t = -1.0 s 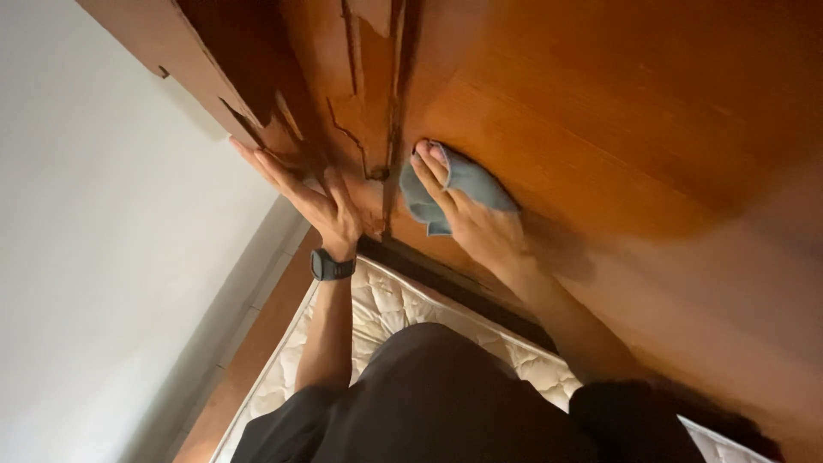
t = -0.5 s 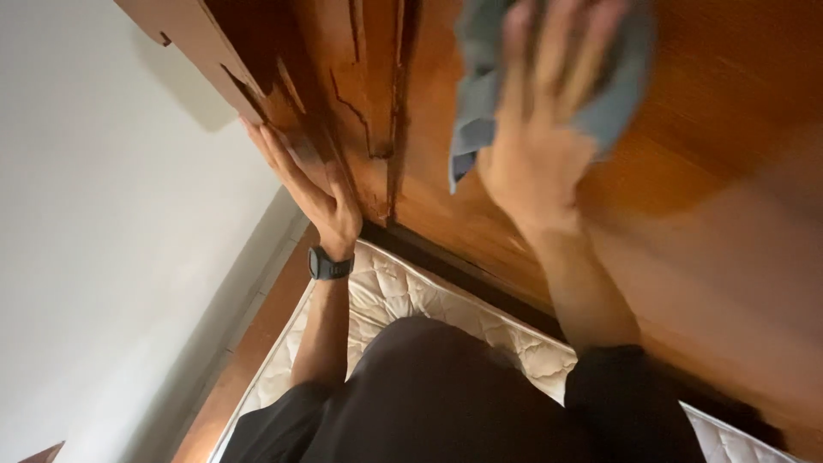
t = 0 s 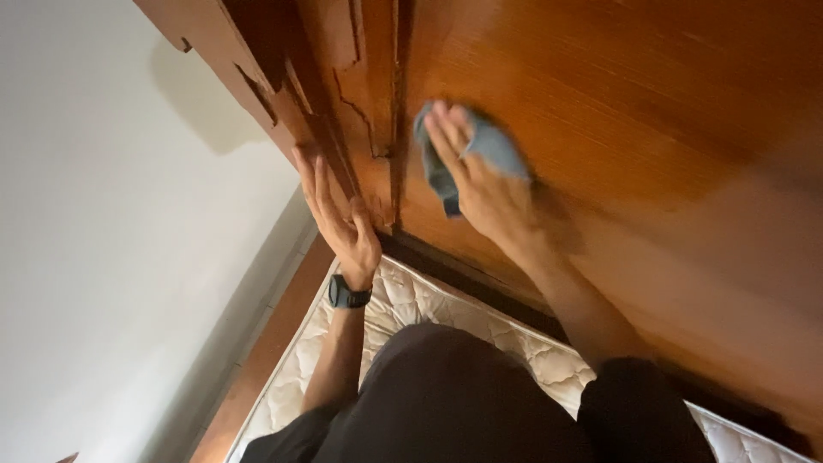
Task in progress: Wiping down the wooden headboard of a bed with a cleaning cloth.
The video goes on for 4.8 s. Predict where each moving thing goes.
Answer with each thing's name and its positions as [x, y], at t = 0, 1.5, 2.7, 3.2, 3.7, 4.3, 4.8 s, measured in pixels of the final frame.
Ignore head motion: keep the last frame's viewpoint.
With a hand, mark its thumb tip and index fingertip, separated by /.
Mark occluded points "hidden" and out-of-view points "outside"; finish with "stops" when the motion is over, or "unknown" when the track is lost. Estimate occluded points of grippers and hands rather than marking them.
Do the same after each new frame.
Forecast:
gray-blue cleaning cloth: [471, 154] [437, 228] [350, 7] outside outside outside outside
left hand: [357, 196]/[324, 158] [419, 219]/[427, 208] [423, 39]/outside outside unknown
right hand: [469, 162]/[438, 115] [448, 235]/[456, 165] [466, 262]/[462, 232] [458, 269]/[442, 260] [463, 286]/[445, 280] [454, 290]/[438, 287] [472, 274]/[458, 270]

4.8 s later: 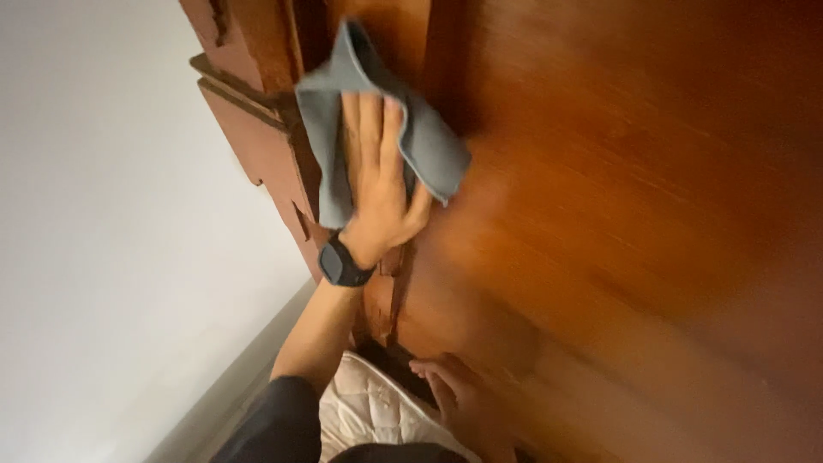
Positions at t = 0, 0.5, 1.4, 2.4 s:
gray-blue cleaning cloth: [377, 126] [345, 120] [376, 118] hidden
left hand: [436, 160]/[399, 98] [407, 167]/[364, 97] [436, 147]/[400, 83] unknown
right hand: [427, 377]/[416, 371] [452, 380]/[439, 375] [445, 372]/[434, 366] [426, 380]/[416, 374]

